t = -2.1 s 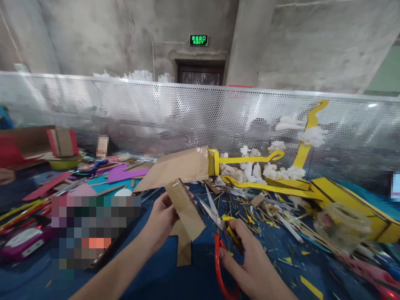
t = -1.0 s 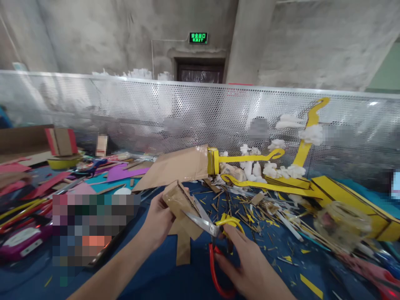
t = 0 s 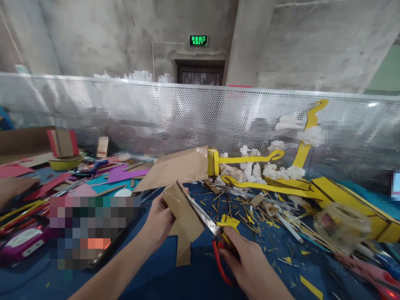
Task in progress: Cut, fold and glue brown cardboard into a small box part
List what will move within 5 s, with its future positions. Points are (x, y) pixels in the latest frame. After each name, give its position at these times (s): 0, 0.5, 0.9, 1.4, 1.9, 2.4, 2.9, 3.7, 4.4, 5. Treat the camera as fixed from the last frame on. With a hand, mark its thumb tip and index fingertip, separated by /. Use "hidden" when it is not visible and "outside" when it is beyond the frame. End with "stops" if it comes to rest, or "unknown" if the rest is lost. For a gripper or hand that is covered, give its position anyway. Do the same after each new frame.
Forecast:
small brown cardboard box: (183, 211) (178, 208) (188, 212) (185, 204) (191, 202) (193, 203) (202, 220) (205, 211) (263, 259) (243, 263)
red and yellow handled scissors: (218, 236) (235, 231) (237, 232) (233, 232) (231, 232) (229, 232) (238, 234) (253, 228) stops
left hand: (190, 203)/(188, 193) (184, 197)/(185, 191) (185, 194)/(195, 199) (182, 192)/(190, 191) (182, 192)/(193, 191) (184, 192)/(195, 192) (201, 212)/(205, 207) (213, 223)/(206, 200) (271, 266)/(274, 245) (260, 256)/(265, 244)
right hand: (224, 247)/(218, 242) (227, 232)/(224, 233) (234, 230)/(222, 232) (230, 229)/(219, 232) (228, 233)/(217, 233) (227, 233)/(215, 233) (222, 228)/(224, 234) (240, 233)/(234, 220) (271, 264)/(263, 238) (262, 268)/(257, 243)

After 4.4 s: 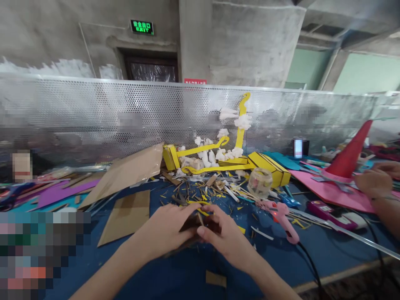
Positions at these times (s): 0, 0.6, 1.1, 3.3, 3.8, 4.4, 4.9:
small brown cardboard box: (196, 227) (182, 235) (181, 238) (161, 234) stops
pink hot glue gun: (280, 215) (280, 215) (280, 215) hidden (219, 209) (218, 212) (216, 213)
left hand: (201, 229)/(207, 214) (195, 225)/(202, 215) (197, 220)/(193, 227) (169, 196)/(171, 213) (170, 196)/(171, 213) stops

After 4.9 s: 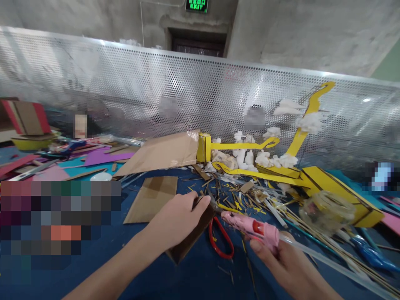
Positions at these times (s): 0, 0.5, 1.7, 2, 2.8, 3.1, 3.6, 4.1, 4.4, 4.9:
small brown cardboard box: (192, 234) (193, 235) (193, 236) (192, 232) (192, 233) (192, 233) (195, 227) (189, 213) (189, 213) (193, 214)
pink hot glue gun: (255, 229) (252, 230) (251, 231) (254, 229) (255, 234) (254, 233) (259, 226) (297, 225) (317, 225) (346, 259)
left hand: (209, 196)/(200, 212) (208, 198)/(200, 212) (208, 199)/(200, 209) (205, 195)/(199, 209) (206, 197)/(200, 206) (207, 197)/(201, 207) (207, 192)/(201, 207) (201, 179)/(201, 194) (203, 180)/(201, 195) (210, 184)/(203, 196)
right hand: (248, 242)/(249, 245) (245, 246)/(256, 261) (244, 244)/(245, 249) (248, 242)/(254, 258) (246, 245)/(251, 268) (246, 244)/(248, 260) (250, 238)/(255, 257) unknown

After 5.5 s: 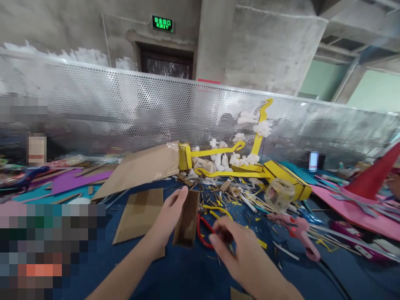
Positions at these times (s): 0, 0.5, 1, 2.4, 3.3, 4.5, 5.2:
small brown cardboard box: (187, 218) (203, 213) (205, 213) (206, 212) (202, 209) stops
left hand: (191, 188)/(192, 199) (197, 193)/(196, 192) (204, 201)/(200, 197) (207, 207)/(202, 203) stops
right hand: (215, 239)/(215, 239) (210, 212)/(211, 216) (216, 211)/(214, 215) (220, 210)/(212, 206) (219, 211)/(212, 206) (220, 215)/(212, 209) (219, 214)/(211, 208)

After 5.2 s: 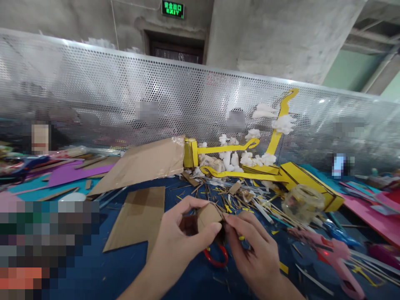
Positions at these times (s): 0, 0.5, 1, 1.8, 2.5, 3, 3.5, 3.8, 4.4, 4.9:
small brown cardboard box: (208, 221) (218, 220) (220, 230) (220, 231) (218, 232) (218, 227) (217, 220) (215, 220) (214, 218) (179, 210)
left hand: (219, 223)/(210, 210) (229, 248)/(219, 200) (228, 258)/(227, 219) (223, 253)/(226, 221) (220, 251)/(221, 220) (215, 246)/(214, 211) (217, 224)/(211, 202) (216, 214)/(213, 213) (222, 228)/(217, 205) (179, 185)/(193, 193)
right hand: (231, 228)/(222, 221) (234, 215)/(228, 212) (233, 217)/(224, 215) (230, 217)/(222, 218) (229, 218)/(219, 214) (223, 249)/(218, 211) (219, 232)/(222, 221) (218, 233)/(223, 237) (216, 227)/(221, 230) (231, 208)/(221, 208)

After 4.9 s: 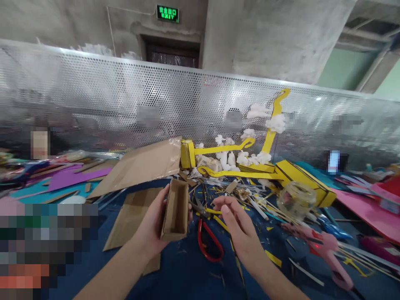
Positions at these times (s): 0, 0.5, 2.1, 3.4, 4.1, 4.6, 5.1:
small brown cardboard box: (176, 210) (150, 222) (141, 220) (173, 214) (172, 214) (173, 215) hidden
flat brown cardboard sheet with narrow tab: (132, 219) (132, 219) (212, 187) (201, 204) (196, 211) stops
left hand: (175, 186)/(189, 193) (158, 190)/(176, 199) (149, 188)/(165, 197) (177, 199)/(188, 201) (175, 195)/(192, 195) (176, 195)/(189, 192) (175, 195)/(196, 196)
right hand: (224, 206)/(216, 207) (211, 217)/(223, 245) (225, 204)/(220, 200) (220, 210)/(217, 210) (219, 209)/(216, 213) stops

